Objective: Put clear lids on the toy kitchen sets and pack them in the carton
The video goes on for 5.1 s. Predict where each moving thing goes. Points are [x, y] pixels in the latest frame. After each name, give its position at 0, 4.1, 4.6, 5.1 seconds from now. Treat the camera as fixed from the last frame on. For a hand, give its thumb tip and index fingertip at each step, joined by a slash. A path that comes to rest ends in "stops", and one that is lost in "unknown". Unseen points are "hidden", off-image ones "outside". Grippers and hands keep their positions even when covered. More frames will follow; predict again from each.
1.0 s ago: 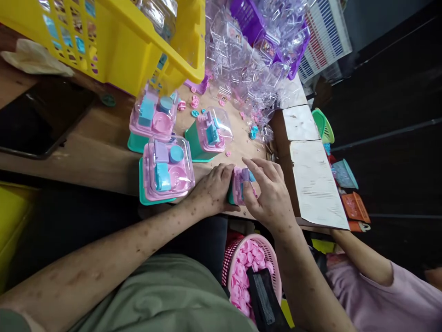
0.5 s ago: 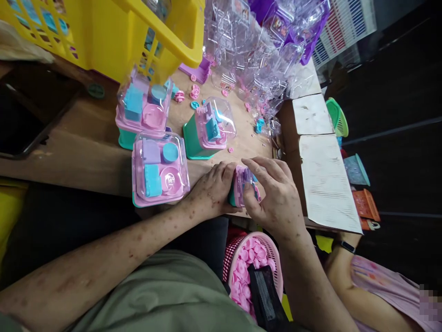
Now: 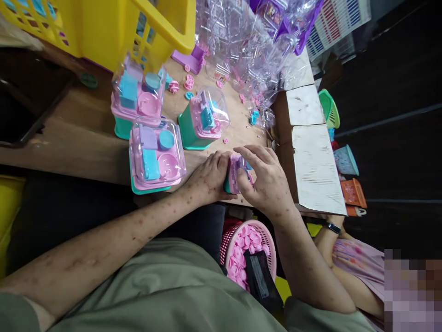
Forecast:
teal and pink toy kitchen set: [233, 174] hidden hidden [243, 209]
clear plastic lid: [244, 173] hidden hidden [265, 196]
lidded toy kitchen set: [156, 157] hidden hidden [90, 260]

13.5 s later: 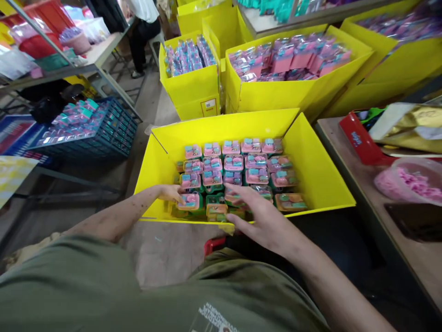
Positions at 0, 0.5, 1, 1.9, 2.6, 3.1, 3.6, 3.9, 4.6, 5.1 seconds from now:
right hand: [227, 216]/[222, 186] [340, 305]/[339, 270] unknown

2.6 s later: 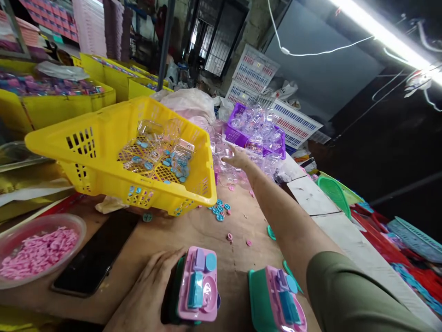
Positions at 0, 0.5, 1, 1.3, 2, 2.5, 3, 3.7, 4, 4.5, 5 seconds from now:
teal and pink toy kitchen set: [196, 287] [195, 283] [194, 285] [196, 299] [196, 299] [196, 299] [190, 283] [195, 282] [199, 279] stops
clear plastic lid: hidden hidden [259, 214] [312, 268] outside outside [195, 306] [180, 304] [183, 300] [186, 298] [187, 300]
left hand: [186, 313]/[185, 251] [179, 305]/[186, 256] [183, 311]/[183, 249] [184, 321]/[172, 253] unknown

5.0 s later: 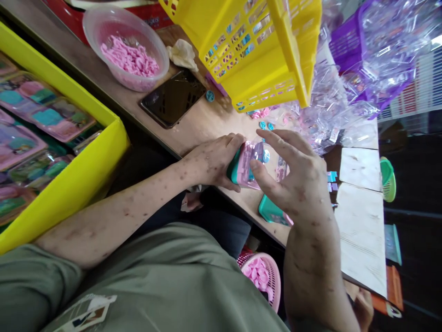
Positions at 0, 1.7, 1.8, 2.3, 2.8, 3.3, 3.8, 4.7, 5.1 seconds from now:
teal and pink toy kitchen set: [243, 164] hidden [241, 140] [238, 131] stops
clear plastic lid: [261, 163] hidden [252, 129] [252, 117] stops
teal and pink toy kitchen set: [273, 210] [273, 210] [273, 210] [257, 178] [256, 184] [260, 179] [264, 181] stops
clear plastic lid: hidden hidden hidden [329, 152] [348, 147] [307, 186] [298, 186] [295, 181] [294, 181]
right hand: [251, 160]/[252, 131] [329, 151]/[314, 133] [342, 189]/[344, 170] [318, 144]/[324, 138] [340, 150]/[342, 135] [281, 199]/[300, 163] [301, 175]/[295, 165] [288, 178]/[287, 165] [285, 175]/[282, 165]

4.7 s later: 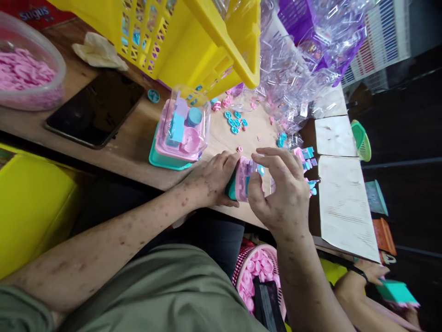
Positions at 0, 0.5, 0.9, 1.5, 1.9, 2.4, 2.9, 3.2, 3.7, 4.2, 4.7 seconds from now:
teal and pink toy kitchen set: [240, 179] [239, 179] [244, 178] [228, 163] [224, 156] stops
clear plastic lid: [258, 179] [258, 178] [254, 178] [239, 152] [235, 145] stops
teal and pink toy kitchen set: [312, 187] [312, 187] [312, 187] [312, 187] [316, 197] [258, 198] [261, 197] [261, 196] [262, 198] [261, 198] [258, 197]
clear plastic lid: hidden hidden hidden hidden hidden hidden [283, 80] [335, 164] [312, 190] [285, 201] [281, 200]
left hand: [235, 201]/[246, 158] [234, 200]/[245, 161] [233, 204]/[245, 155] [222, 182]/[207, 177] [247, 226]/[253, 214] [244, 219]/[257, 169] [242, 222]/[260, 171] [242, 214]/[264, 173] [248, 217]/[267, 172] [246, 220]/[265, 174] [246, 218]/[263, 175]
right hand: [254, 173]/[248, 160] [251, 170]/[245, 161] [272, 169]/[262, 149] [250, 140]/[253, 122] [316, 178]/[330, 185] [284, 190]/[287, 145] [283, 74]/[275, 81] [393, 135]/[334, 141] [312, 175]/[295, 165] [281, 180]/[270, 174] [276, 184]/[269, 172]

